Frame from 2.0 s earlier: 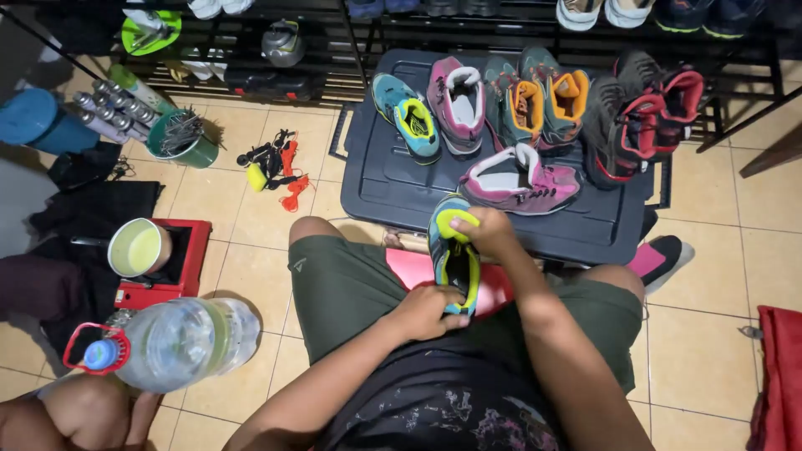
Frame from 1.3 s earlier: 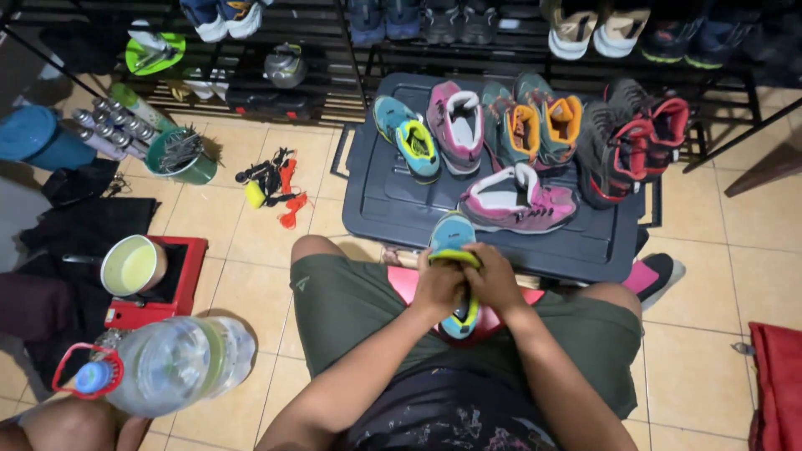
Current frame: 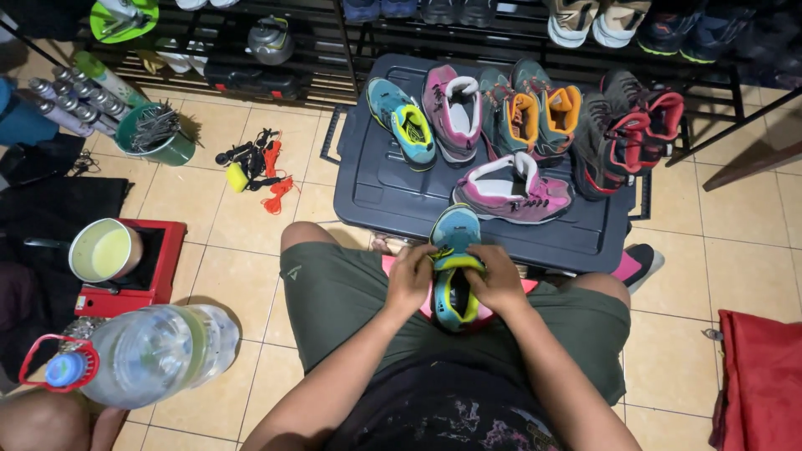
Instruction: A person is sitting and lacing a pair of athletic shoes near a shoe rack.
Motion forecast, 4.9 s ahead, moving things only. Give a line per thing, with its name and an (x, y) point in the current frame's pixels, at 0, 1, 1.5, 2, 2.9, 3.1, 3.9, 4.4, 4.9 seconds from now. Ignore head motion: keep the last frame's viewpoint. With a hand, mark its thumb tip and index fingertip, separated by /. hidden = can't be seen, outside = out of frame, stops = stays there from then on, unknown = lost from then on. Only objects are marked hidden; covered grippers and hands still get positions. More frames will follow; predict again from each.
yellow and black shoelace: (440, 254) (429, 262) (430, 264) (428, 265) (450, 261) (460, 257) (461, 261) (462, 262) (465, 256)
left hand: (423, 261)/(435, 250) (436, 275)/(430, 254) (443, 284)/(436, 256) (443, 283)/(433, 259) (454, 266)/(455, 250) (459, 266)/(460, 247) (471, 265)/(474, 249) (472, 272)/(470, 243) (467, 273)/(460, 230)
right hand: (466, 272)/(467, 251) (485, 274)/(470, 264) (464, 276)/(457, 263) (463, 287)/(469, 280) (473, 268)/(474, 251) (479, 269)/(483, 254) (487, 272)/(500, 265) (494, 272)/(503, 261) (485, 277)/(491, 258)

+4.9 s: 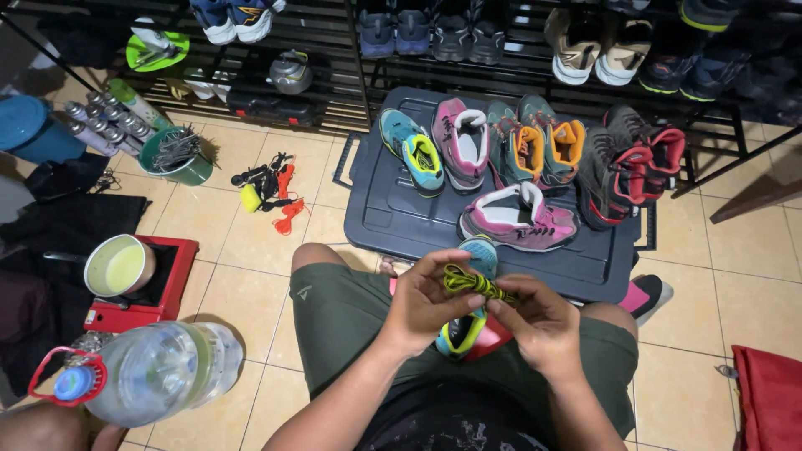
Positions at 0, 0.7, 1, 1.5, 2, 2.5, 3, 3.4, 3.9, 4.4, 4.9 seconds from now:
left hand: (477, 300)/(470, 258) (473, 286)/(472, 265) (473, 287)/(469, 275) (475, 285)/(470, 281) (463, 276)/(452, 268) (462, 279)/(454, 267) (472, 287)/(464, 271) (466, 284)/(460, 266) (460, 275)/(455, 263) (461, 274)/(462, 268) (472, 287)/(472, 280)
right hand: (494, 304)/(500, 286) (499, 297)/(491, 285) (515, 287)/(495, 279) (493, 301)/(502, 278) (515, 298)/(523, 284) (538, 285)/(542, 274) (501, 290)/(512, 268) (504, 285)/(507, 274) (523, 279)/(521, 273) (488, 298)/(486, 277) (487, 297)/(483, 290)

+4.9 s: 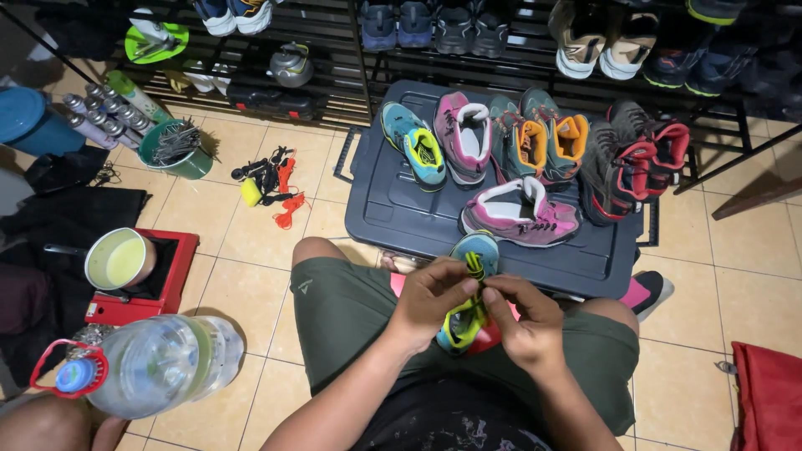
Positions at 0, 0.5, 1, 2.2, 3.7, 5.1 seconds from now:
yellow and black shoelace: (476, 273) (482, 280) (476, 280) (458, 280) (516, 258) (470, 285)
left hand: (474, 284)/(474, 277) (481, 289)/(482, 284) (478, 290)/(474, 277) (463, 286)/(466, 273) (429, 249)/(428, 254) (469, 282)/(470, 280)
right hand: (489, 294)/(486, 287) (488, 293)/(490, 292) (493, 278)/(492, 271) (531, 273)/(528, 272) (676, 287)/(696, 273) (475, 288)/(476, 279)

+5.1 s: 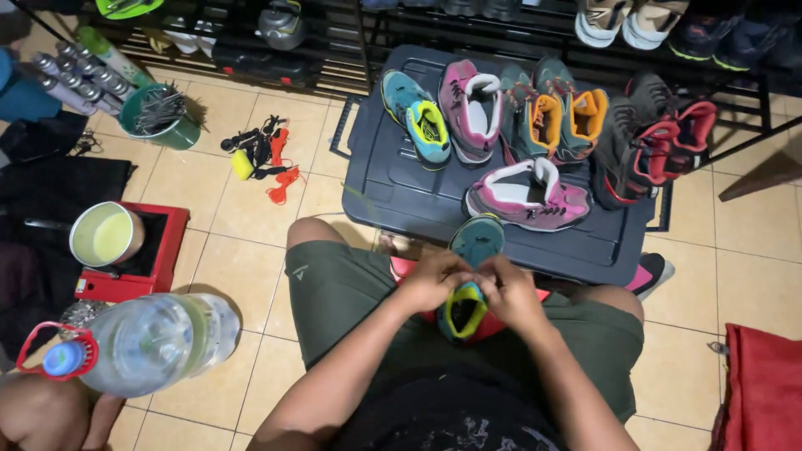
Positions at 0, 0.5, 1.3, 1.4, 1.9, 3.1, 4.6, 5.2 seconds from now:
yellow and black shoelace: (471, 276) (497, 256) (498, 257) (498, 257) (498, 256) (500, 251) (508, 234) (489, 239)
left hand: (471, 274)/(471, 271) (464, 239)/(465, 240) (465, 237)/(465, 237) (468, 239)/(467, 240) (469, 238)/(466, 243) (471, 235)/(482, 228) (466, 238)/(465, 238) (333, 194)/(331, 192)
right hand: (477, 278)/(478, 269) (504, 253)/(508, 246) (506, 257)/(508, 252) (505, 257)/(508, 252) (506, 256)/(506, 253) (506, 251)/(509, 248) (554, 231)/(557, 233) unknown

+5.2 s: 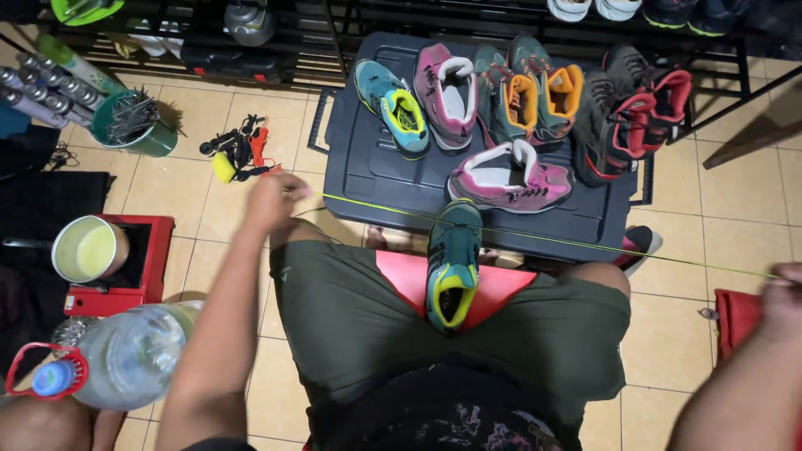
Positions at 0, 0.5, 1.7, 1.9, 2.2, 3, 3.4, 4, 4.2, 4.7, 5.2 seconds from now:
yellow and black shoelace: (470, 227) (453, 229) (469, 255) (471, 263) (475, 252) (479, 256) (479, 260) (474, 276) (463, 262) (390, 303) (427, 309)
left hand: (310, 192)/(308, 190) (286, 189)/(288, 168) (464, 277)/(474, 269) (461, 283)/(469, 275) (474, 271)/(478, 266) (474, 272)/(473, 263) (471, 257)/(470, 255) (480, 255)/(480, 263) (453, 219)/(470, 232) (314, 194)/(323, 193) (458, 264)/(452, 267)

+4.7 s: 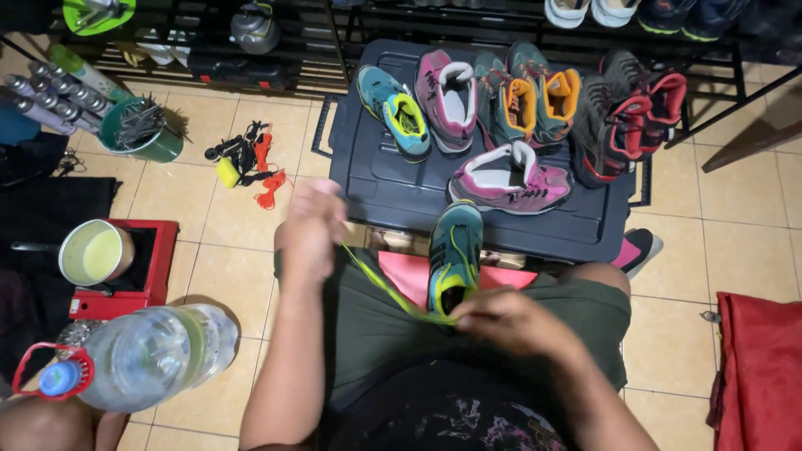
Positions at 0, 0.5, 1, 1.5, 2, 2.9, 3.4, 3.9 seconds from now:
yellow and black shoelace: (399, 294) (434, 303) (431, 301) (385, 279) (447, 286) (480, 255) (451, 257) (466, 241)
left hand: (324, 189)/(333, 187) (464, 259)/(458, 263) (455, 257)/(453, 258) (310, 187)/(322, 191) (456, 244)/(457, 250) (363, 182)/(363, 179) (462, 223)/(460, 192) (482, 206)/(483, 205)
right hand: (460, 322)/(452, 320) (425, 352)/(422, 358) (424, 351)/(417, 353) (462, 320)/(452, 321) (477, 277)/(478, 250) (731, 218)/(729, 213) (524, 209)/(529, 209) (500, 238)/(490, 229)

